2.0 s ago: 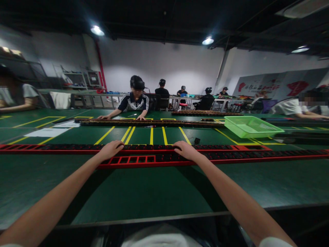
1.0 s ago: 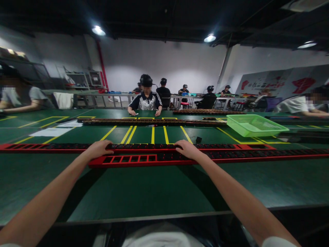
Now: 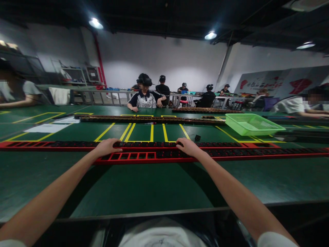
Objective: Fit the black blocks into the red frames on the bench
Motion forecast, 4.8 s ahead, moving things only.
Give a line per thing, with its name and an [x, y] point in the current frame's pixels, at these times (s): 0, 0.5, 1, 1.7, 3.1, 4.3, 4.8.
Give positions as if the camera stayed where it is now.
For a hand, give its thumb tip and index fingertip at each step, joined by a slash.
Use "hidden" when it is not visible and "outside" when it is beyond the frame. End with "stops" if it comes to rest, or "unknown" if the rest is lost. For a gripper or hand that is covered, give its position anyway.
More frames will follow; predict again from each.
right hand: [176, 146]/[176, 145] [176, 145]/[176, 146] [176, 146]/[176, 146] [172, 147]/[169, 145] stops

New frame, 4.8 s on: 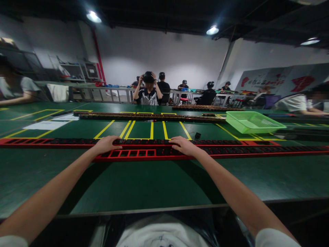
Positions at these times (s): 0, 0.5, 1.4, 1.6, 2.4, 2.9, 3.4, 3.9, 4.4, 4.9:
left hand: [122, 147]/[120, 140] [122, 147]/[120, 140] [123, 147]/[122, 140] [123, 147]/[122, 140] [123, 147]/[122, 140] [123, 147]/[122, 140] [123, 147]/[122, 140] [123, 147]/[122, 141] [129, 146]/[128, 140] [129, 146]/[128, 140]
right hand: [172, 146]/[167, 143] [171, 147]/[166, 142] [164, 148]/[161, 144] [162, 148]/[158, 141] [162, 145]/[159, 141] [162, 146]/[160, 143] [161, 148]/[157, 145] [161, 147]/[158, 144] stops

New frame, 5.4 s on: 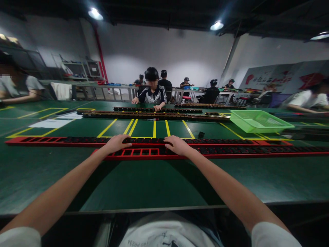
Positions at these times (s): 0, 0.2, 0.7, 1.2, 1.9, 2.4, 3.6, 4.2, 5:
left hand: [132, 144]/[131, 139] [132, 143]/[131, 139] [131, 142]/[131, 139] [132, 142]/[131, 139] [115, 145]/[116, 140] [124, 145]/[124, 140] stops

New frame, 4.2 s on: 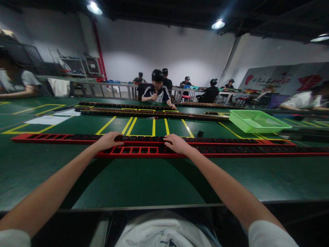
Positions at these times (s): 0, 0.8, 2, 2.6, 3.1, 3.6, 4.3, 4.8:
long red frame with black blocks: [151, 140] [151, 140] [151, 140] [151, 140] [159, 139] stops
left hand: [124, 143]/[123, 137] [125, 143]/[124, 137] [124, 143]/[124, 137] [111, 142]/[108, 138] [125, 143]/[120, 139] stops
right hand: [164, 143]/[162, 140] [162, 143]/[159, 141] [157, 149]/[153, 141] [157, 149]/[153, 142] [164, 141]/[165, 142] [165, 143]/[161, 136] [165, 143]/[161, 138] [165, 143]/[161, 140]

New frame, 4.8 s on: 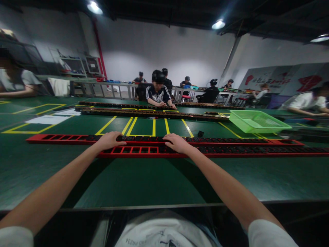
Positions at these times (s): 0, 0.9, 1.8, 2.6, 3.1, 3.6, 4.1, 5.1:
long red frame with black blocks: [158, 140] [160, 140] [164, 140] [164, 141] [167, 141] [169, 141] [173, 141] [177, 141]
left hand: [127, 142]/[122, 138] [119, 140]/[121, 137] [121, 144]/[126, 135] [123, 143]/[120, 138] [130, 144]/[128, 139] [120, 144]/[119, 138] [123, 144]/[121, 138] [123, 144]/[121, 138]
right hand: [165, 143]/[161, 140] [165, 143]/[161, 140] [165, 142]/[162, 139] [165, 143]/[164, 141] [169, 139]/[171, 142] [167, 141]/[167, 137] [168, 141]/[168, 138] [167, 142]/[165, 142]

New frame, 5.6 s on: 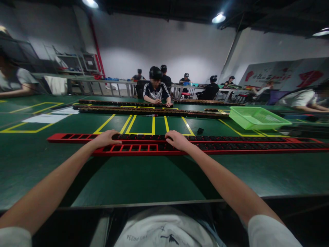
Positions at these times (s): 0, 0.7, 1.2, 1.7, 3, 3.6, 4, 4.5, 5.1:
long red frame with black blocks: [176, 139] [176, 139] [176, 139] [177, 138] [184, 140] stops
left hand: [122, 142]/[120, 136] [129, 141]/[133, 136] [131, 139]/[137, 138] [130, 140]/[134, 133] [124, 143]/[124, 137] stops

